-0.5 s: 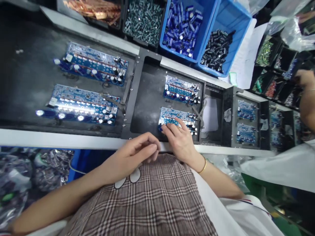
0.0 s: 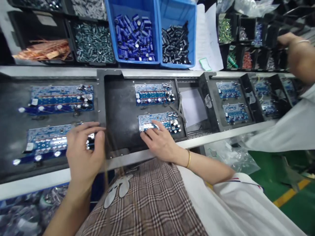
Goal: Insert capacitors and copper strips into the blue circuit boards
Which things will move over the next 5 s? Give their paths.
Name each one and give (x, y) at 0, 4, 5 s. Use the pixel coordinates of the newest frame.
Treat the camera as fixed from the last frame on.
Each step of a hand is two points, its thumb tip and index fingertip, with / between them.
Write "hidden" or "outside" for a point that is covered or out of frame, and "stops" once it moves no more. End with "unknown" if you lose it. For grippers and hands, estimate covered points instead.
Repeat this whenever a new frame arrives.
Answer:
bunch of copper strips: hidden (109, 63) (129, 94)
left hand: (104, 133)/(104, 131) (125, 79)/(123, 87) (138, 99)/(134, 104)
right hand: (146, 138)/(142, 136) (134, 90)/(131, 83) (150, 89)/(147, 93)

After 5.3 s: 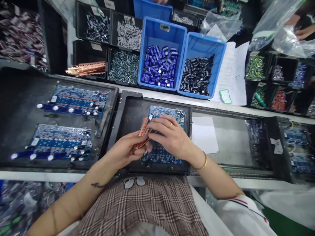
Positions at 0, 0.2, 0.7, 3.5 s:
bunch of copper strips: (143, 131) (132, 124) (138, 128) hidden
left hand: (149, 135)/(149, 136) (145, 131)/(142, 129) (145, 135)/(140, 138) (168, 129)/(161, 128)
right hand: (159, 133)/(151, 134) (175, 123)/(166, 124) (174, 123)/(166, 123) (163, 158)/(161, 159)

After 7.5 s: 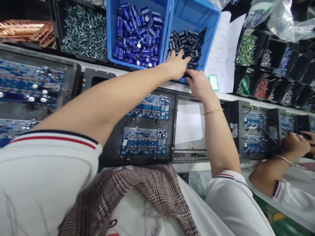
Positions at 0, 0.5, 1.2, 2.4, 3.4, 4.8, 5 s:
handful of black capacitors: hidden (188, 53) (139, 110) (153, 140) (151, 141) (153, 148) (147, 155)
left hand: (190, 68)/(197, 60) (188, 62)/(190, 59) (160, 95)/(156, 98) (160, 126)/(163, 130) (161, 125)/(165, 128) (161, 133)/(165, 139) (155, 140)/(158, 145)
right hand: (186, 78)/(182, 73) (191, 77)/(188, 70) (165, 109)/(164, 109) (168, 118)/(165, 116) (174, 117)/(169, 114) (173, 122)/(171, 119) (171, 119)/(173, 117)

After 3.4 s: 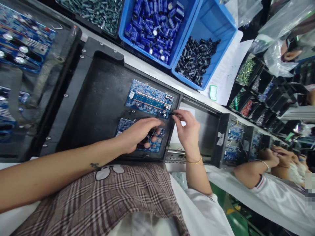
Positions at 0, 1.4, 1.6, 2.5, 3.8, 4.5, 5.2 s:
handful of black capacitors: (149, 138) (150, 145) (143, 152) (138, 177) (134, 183) (136, 181) (132, 177)
left hand: (162, 123)/(165, 127) (161, 131)/(163, 138) (155, 138)/(157, 143) (155, 164)/(158, 169) (151, 173)/(153, 176) (155, 160)/(152, 171) (150, 163)/(151, 167)
right hand: (175, 117)/(171, 114) (173, 122)/(171, 119) (171, 119)/(172, 117) (160, 146)/(158, 143) (157, 154)/(156, 151) (159, 166)/(156, 159) (166, 152)/(161, 147)

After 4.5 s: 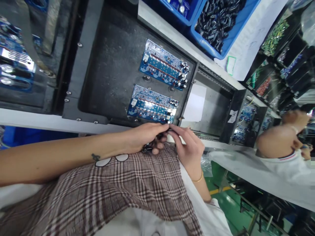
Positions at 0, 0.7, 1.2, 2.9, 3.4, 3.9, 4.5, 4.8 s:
handful of black capacitors: (153, 143) (149, 139) (154, 134) hidden hidden hidden hidden hidden
handful of blue capacitors: hidden hidden hidden hidden outside (172, 14) (138, 114) (135, 103)
left hand: (170, 125)/(168, 135) (166, 127)/(167, 130) (167, 123)/(165, 132) outside outside unknown
right hand: (174, 131)/(172, 123) (179, 121)/(173, 117) (176, 124)/(169, 119) (204, 109)/(201, 103) (181, 128)/(179, 124) (177, 129)/(172, 127) (168, 121)/(162, 101) (167, 89)/(163, 79)

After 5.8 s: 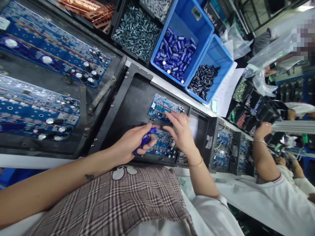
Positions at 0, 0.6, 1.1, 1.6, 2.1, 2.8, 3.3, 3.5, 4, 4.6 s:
handful of blue capacitors: (145, 140) (144, 138) (142, 135) (143, 136) (142, 135) (140, 133) (146, 140) (162, 192) (143, 188) (142, 181)
left hand: (153, 125)/(159, 132) (150, 127)/(157, 128) (147, 122)/(152, 132) (145, 120)/(144, 135) (148, 126)/(153, 125) (147, 121)/(145, 126) (158, 135)/(153, 137) (170, 181)/(162, 178) (158, 183)/(154, 182) (152, 170)/(149, 180)
right hand: (165, 128)/(162, 116) (162, 115)/(163, 114) (160, 115)/(163, 115) (151, 127)/(148, 118) (153, 113)/(152, 111) (154, 110)/(152, 109) (181, 77)/(176, 72) (172, 142)/(165, 139) (163, 157)/(159, 154) (155, 171)/(152, 162)

